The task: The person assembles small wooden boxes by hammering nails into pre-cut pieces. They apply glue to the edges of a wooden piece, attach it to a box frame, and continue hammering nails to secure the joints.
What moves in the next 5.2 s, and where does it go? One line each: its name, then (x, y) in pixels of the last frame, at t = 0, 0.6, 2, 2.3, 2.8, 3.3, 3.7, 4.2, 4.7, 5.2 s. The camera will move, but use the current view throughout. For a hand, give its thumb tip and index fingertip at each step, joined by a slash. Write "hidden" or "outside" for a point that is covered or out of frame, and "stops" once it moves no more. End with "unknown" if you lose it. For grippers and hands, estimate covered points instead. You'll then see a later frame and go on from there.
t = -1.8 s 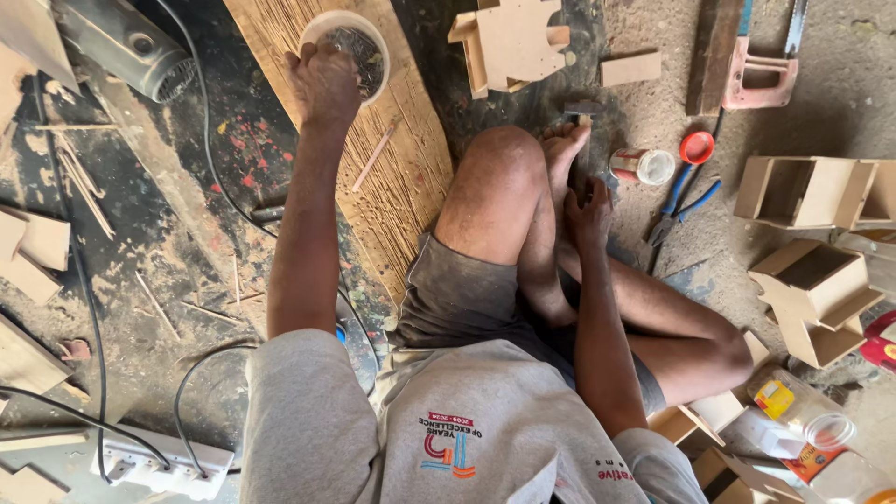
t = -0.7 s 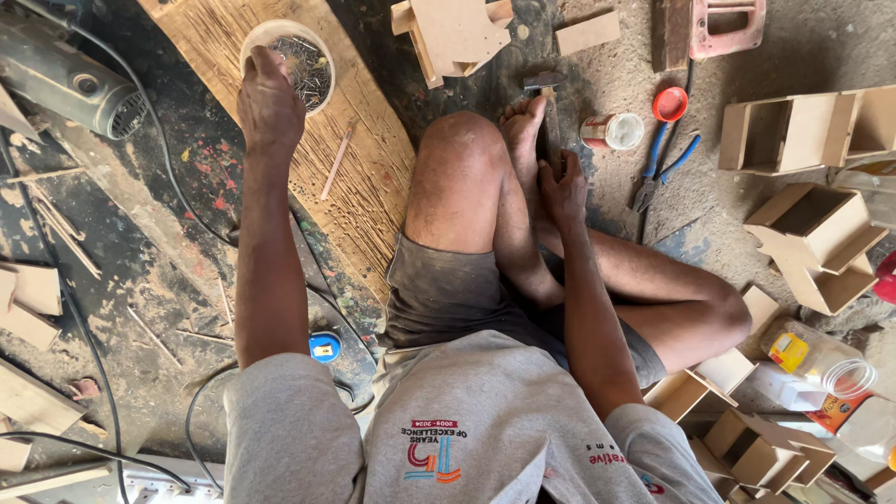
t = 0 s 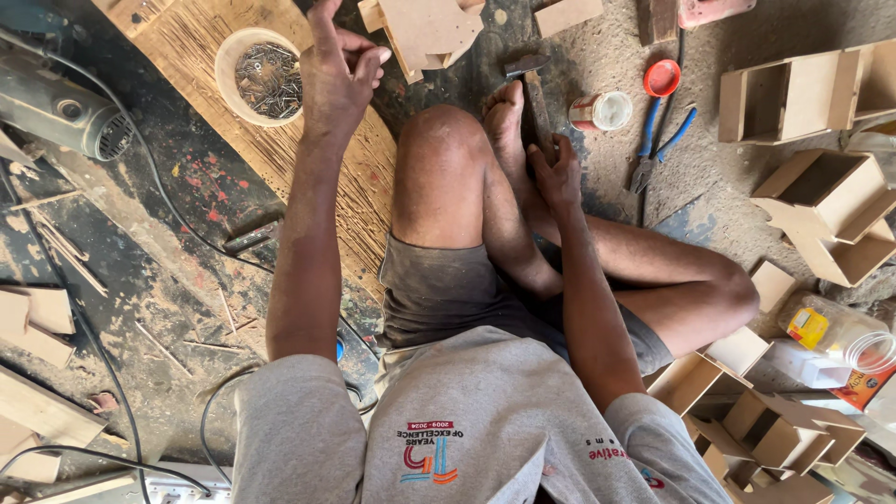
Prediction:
left hand: (375, 47)/outside (400, 35)/(419, 31) (363, 88)/(367, 87) (368, 99)/(365, 87) (364, 93)/(360, 87) (383, 48)/(392, 52) (396, 48)/(395, 44) (399, 46)/(393, 38) (392, 53)/(386, 43) (391, 54)/(383, 44)
right hand: (529, 139)/(550, 126) (540, 139)/(561, 126) (490, 136)/(506, 125) (495, 144)/(509, 134) (510, 150)/(524, 139) (522, 146)/(531, 142) (526, 147)/(533, 144) (526, 143)/(533, 143) (522, 142)/(519, 154) (525, 142)/(518, 161)

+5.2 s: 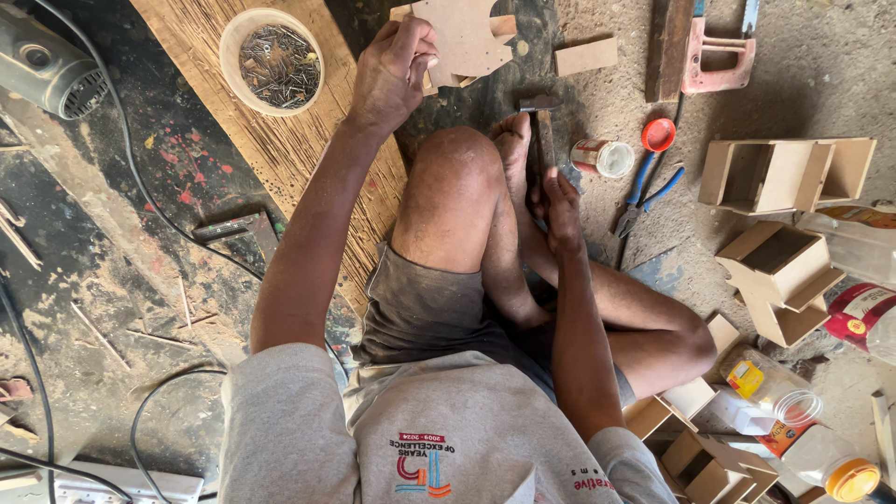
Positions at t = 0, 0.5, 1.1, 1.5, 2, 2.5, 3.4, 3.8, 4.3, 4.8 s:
hammer with wooden handle: (543, 137) (565, 117) (473, 84) (487, 81) (478, 86) (474, 86) (481, 87) (485, 91) (489, 92) (482, 82)
left hand: (431, 53)/(428, 41) (425, 58)/(412, 45) (403, 61)/(388, 45) (402, 61)/(388, 46) (406, 60)/(395, 45) (405, 64)/(397, 47) (422, 64)/(412, 44) (419, 82)/(425, 46) (426, 90)/(431, 26) (411, 90)/(411, 32)
right hand: (550, 170)/(539, 188) (550, 172)/(563, 147) (465, 140)/(467, 98) (468, 140)/(473, 97) (472, 144)/(475, 99) (473, 145)/(473, 101) (495, 140)/(504, 94) (511, 142)/(521, 98) (498, 149)/(507, 105) (479, 148)/(475, 109)

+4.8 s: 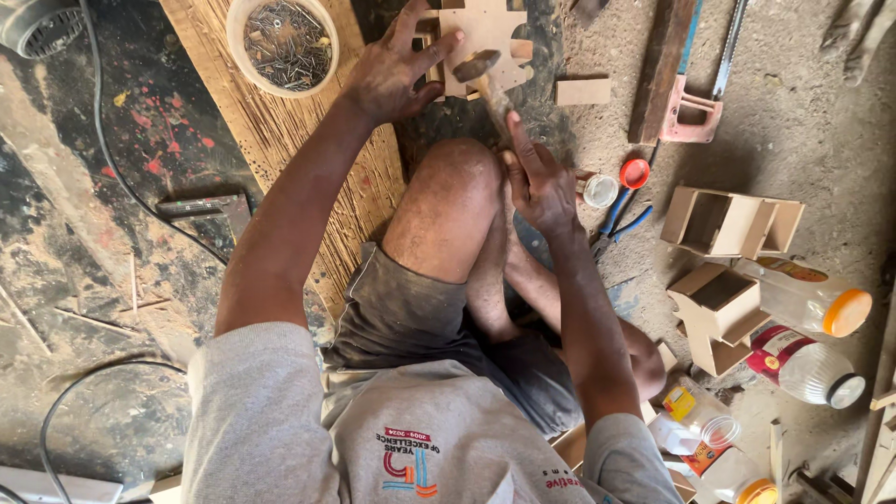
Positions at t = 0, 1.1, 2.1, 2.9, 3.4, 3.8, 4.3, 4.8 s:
hammer with wooden handle: (491, 95) (500, 96) (515, 93) (582, 209) (569, 222) (569, 221) (569, 219) (571, 213)
left hand: (442, 89)/(459, 32) (442, 94)/(465, 36) (447, 89)/(469, 34) (294, 50)/(297, 34) (310, 67)/(304, 34) (310, 58)/(322, 44) (444, 36)/(462, 38) (476, 35)/(487, 32)
right hand: (512, 157)/(517, 118) (518, 154)/(527, 116) (524, 159)/(531, 122) (563, 251)/(589, 223) (558, 259)/(580, 234) (558, 258)/(581, 233) (558, 254)/(582, 229) (561, 249)/(584, 226)

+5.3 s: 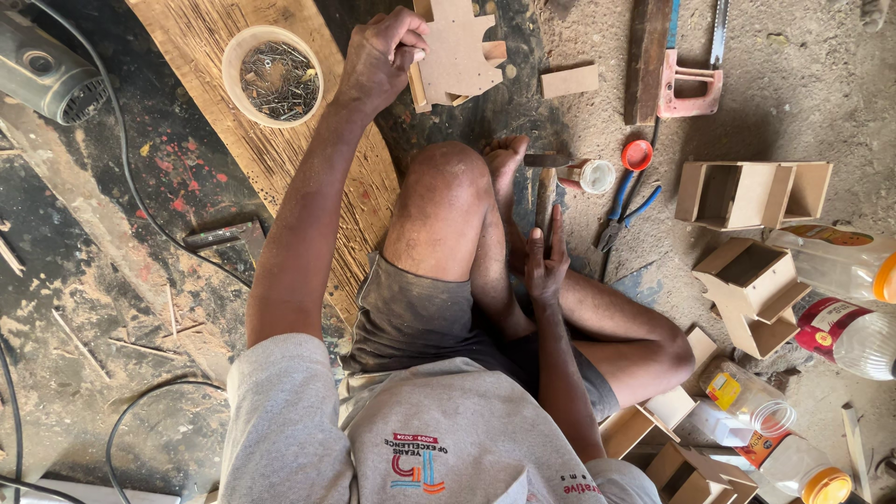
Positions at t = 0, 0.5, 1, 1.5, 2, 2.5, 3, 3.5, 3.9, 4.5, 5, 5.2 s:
hammer with wooden handle: (545, 195) (545, 194) (544, 192) (535, 142) (436, 65) (446, 60) (436, 62) (442, 64) (444, 67) (461, 78) (436, 71) (444, 81)
left hand: (419, 39)/(424, 29) (421, 43)/(418, 26) (416, 41)/(412, 28) (418, 50)/(408, 32) (403, 50)/(391, 28) (403, 51)/(388, 26) (399, 48)/(390, 24) (406, 50)/(393, 28) (407, 48)/(398, 28) (422, 79)/(372, 38) (417, 82)/(380, 46) (421, 82)/(383, 47)
right hand: (537, 231)/(559, 205) (537, 231)/(559, 205) (536, 229)/(558, 204) (532, 193)/(553, 161) (465, 125)/(472, 82) (464, 122)/(473, 78) (462, 123)/(467, 79) (466, 126)/(473, 81) (472, 128)/(477, 80) (480, 136)/(491, 93) (463, 129)/(466, 89) (472, 132)/(476, 92)

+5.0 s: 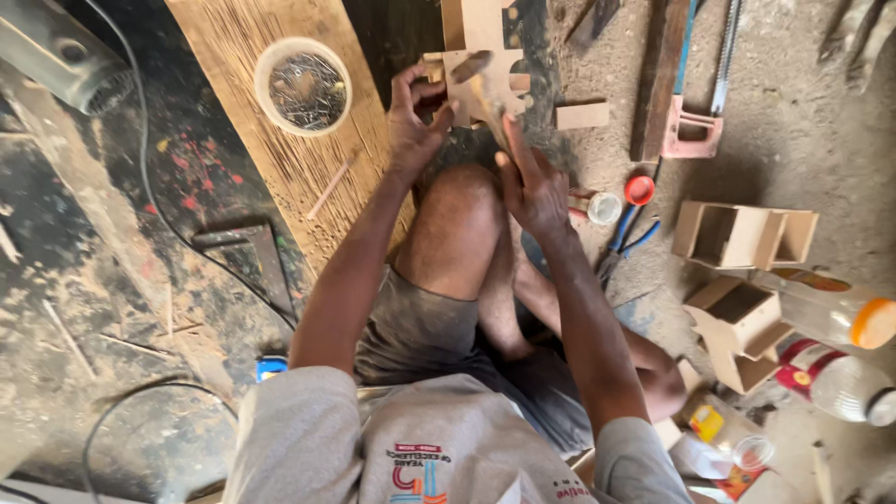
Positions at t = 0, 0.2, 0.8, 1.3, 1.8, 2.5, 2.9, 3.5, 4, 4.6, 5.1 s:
hammer with wooden handle: (484, 98) (481, 109) (493, 103) (492, 104) (480, 108) (495, 94) (541, 133) (570, 271) (580, 287) (644, 295) (640, 292)
wooden box with cut-out side panel: (476, 64) (478, 71) (480, 73) (480, 68) (480, 70) (484, 66) (484, 68) (520, 51) outside (588, 36) (588, 36)
wooden box with two compartments: (743, 235) (743, 235) (743, 235) (743, 235) (743, 235) (743, 235) (743, 235) (743, 235) (743, 235) (743, 235) (744, 254)
left hand: (454, 104)/(422, 66) (458, 105)/(424, 67) (462, 108)/(433, 72) (461, 109)/(434, 74) (462, 106)/(435, 71) (465, 105)/(436, 73) (467, 112)/(434, 70) (513, 114)/(501, 16) (539, 52)/outside (551, 232)/(562, 205) (561, 221)/(566, 202)
right hand: (503, 156)/(513, 118) (507, 159)/(517, 121) (515, 163)/(530, 125) (515, 161)/(532, 124) (510, 162)/(519, 125) (520, 160)/(530, 121) (553, 196)/(578, 161) (585, 311)/(606, 287) (615, 334)/(642, 319) (677, 345)/(694, 333) (801, 278)/(862, 285)

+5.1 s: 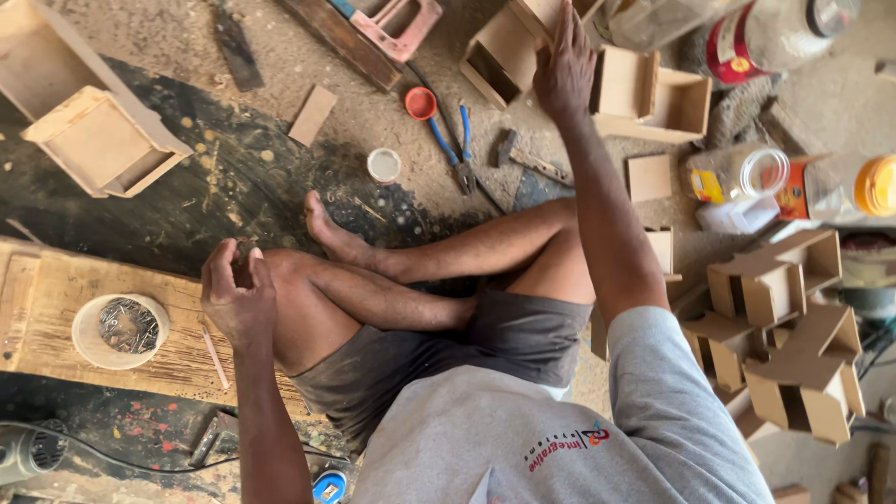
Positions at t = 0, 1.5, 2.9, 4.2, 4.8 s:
wooden box with cut-out side panel: (87, 119) (14, 165) hidden hidden hidden
wooden box with two compartments: (521, 42) (189, 125) (211, 191) stops
left hand: (255, 251)/(231, 241) (77, 186)/(81, 191) (159, 286)/(136, 276) (176, 291)/(153, 279) (267, 264)/(224, 255)
right hand: (535, 28)/outside (172, 156)/(138, 149) (352, 168)/(350, 142) (360, 197)/(369, 170) (321, 200)/(321, 165)

